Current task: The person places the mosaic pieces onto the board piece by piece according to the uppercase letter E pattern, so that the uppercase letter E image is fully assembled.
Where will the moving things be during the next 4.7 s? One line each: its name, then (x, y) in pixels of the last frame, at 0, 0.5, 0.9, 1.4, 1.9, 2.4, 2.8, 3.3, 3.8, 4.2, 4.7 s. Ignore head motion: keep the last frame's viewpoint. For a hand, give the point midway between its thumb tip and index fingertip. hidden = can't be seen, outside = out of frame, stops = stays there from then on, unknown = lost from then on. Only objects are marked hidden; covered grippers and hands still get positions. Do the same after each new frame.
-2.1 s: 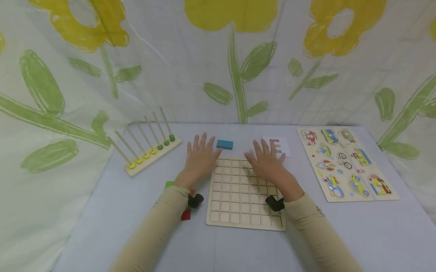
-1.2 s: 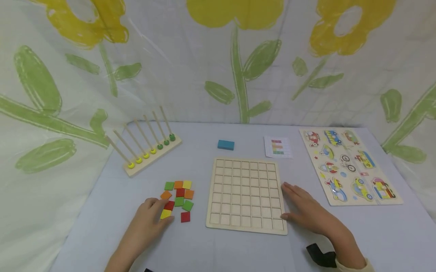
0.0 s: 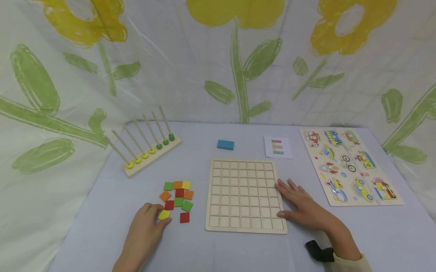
yellow square tile: (164, 215) (167, 207) (195, 185) (230, 168) (235, 172) stops
left hand: (164, 216) (168, 207) (196, 186) (231, 170) (235, 172) (234, 173) (235, 172) (232, 172) (185, 187) (167, 200) (164, 197)

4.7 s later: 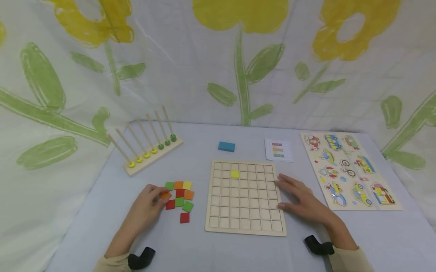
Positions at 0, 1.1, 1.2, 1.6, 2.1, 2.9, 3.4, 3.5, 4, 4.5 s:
orange square tile: (166, 196) (163, 195) (163, 196) (162, 195) (195, 177) (245, 175) stops
left hand: (165, 196) (161, 197) (161, 197) (159, 197) (192, 179) (242, 177) (241, 176) (241, 177) (240, 176) (191, 180)

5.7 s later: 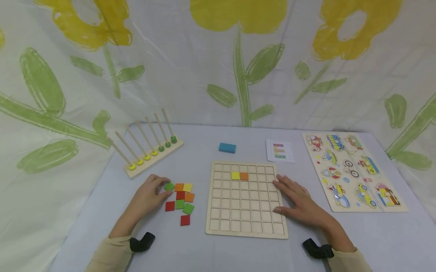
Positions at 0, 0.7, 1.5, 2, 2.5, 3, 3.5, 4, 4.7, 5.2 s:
green square tile: (169, 187) (168, 180) (245, 171) (252, 176) stops
red square tile: (170, 206) (170, 206) (170, 206) (170, 206) (170, 206) (170, 206) (170, 206) (170, 206) (170, 205) (179, 196)
left hand: (168, 188) (169, 181) (244, 173) (251, 176) (252, 177) (251, 176) (206, 196) (175, 204) (172, 206) (177, 198)

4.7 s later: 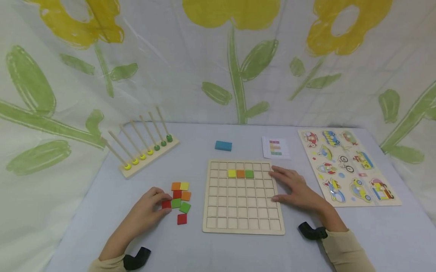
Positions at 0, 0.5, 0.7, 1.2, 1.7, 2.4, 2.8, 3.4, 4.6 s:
red square tile: (166, 204) (175, 195) (190, 185) (228, 179) (232, 181) stops
orange square tile: (176, 186) (176, 186) (176, 186) (176, 186) (176, 186) (176, 186) (176, 186) (176, 187) (200, 184)
left hand: (168, 206) (174, 197) (191, 188) (230, 182) (234, 183) (224, 181) (177, 185) (172, 190) (199, 185)

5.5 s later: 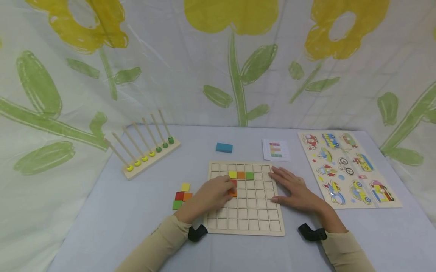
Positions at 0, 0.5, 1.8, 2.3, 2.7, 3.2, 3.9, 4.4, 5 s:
green square tile: hidden hidden (177, 205) (178, 207) (179, 207) (181, 204) (237, 189) (241, 192) (242, 193)
left hand: (230, 196) (230, 195) (175, 210) (176, 211) (176, 210) (180, 206) (236, 192) (240, 193) (241, 193)

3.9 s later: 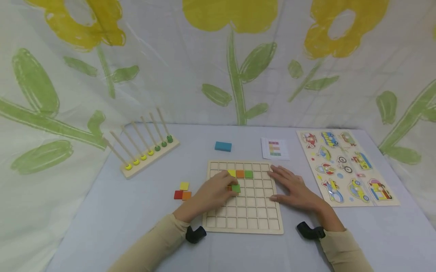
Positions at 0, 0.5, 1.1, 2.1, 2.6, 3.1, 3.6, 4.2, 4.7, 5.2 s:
red square tile: (178, 195) (178, 195) (178, 195) (178, 195) (178, 195) (182, 186) (236, 184) (250, 191) stops
left hand: (235, 191) (239, 192) (240, 192) (177, 190) (176, 196) (182, 187) (236, 184) (249, 193) (248, 192) (201, 183)

